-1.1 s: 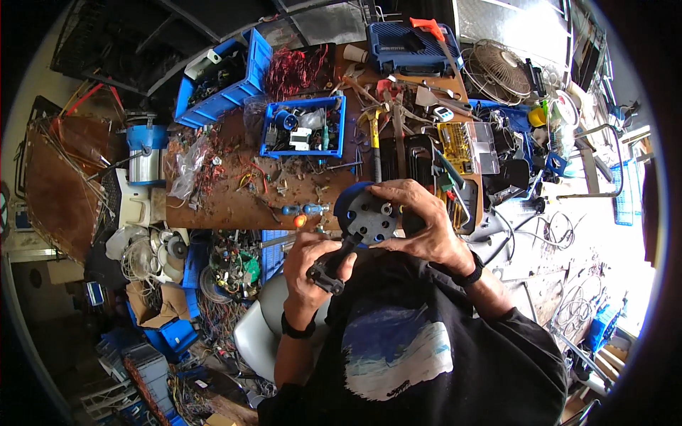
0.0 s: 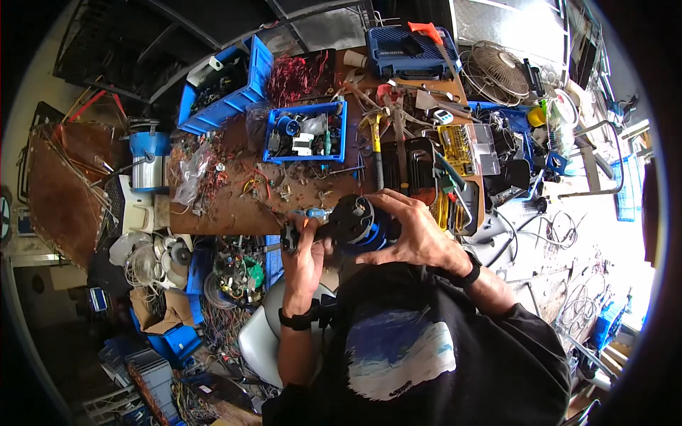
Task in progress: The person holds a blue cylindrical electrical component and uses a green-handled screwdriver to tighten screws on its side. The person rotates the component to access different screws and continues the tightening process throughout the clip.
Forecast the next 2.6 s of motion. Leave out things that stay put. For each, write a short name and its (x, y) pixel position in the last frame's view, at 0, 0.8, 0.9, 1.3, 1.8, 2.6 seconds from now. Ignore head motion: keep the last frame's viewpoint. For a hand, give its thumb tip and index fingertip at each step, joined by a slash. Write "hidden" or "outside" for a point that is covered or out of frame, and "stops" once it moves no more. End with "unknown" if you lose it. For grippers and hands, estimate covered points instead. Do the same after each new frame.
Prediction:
blue cylindrical component with black top and arm: (358, 226) (340, 221) (340, 222) (352, 235) (355, 240) (345, 236)
green-handled screwdriver: (457, 194) (457, 194) (457, 194) (457, 194) (457, 194) (442, 190)
left hand: (312, 226)/(303, 215) (367, 233)/(350, 206) (358, 231)/(345, 207) (363, 247)/(370, 225) (369, 249)/(370, 224) (369, 254)/(353, 221)
right hand: (361, 262)/(364, 196) (359, 238)/(358, 186) (362, 235)/(358, 186) (358, 207)/(351, 193) (365, 208)/(352, 198) (470, 161)/(457, 158)

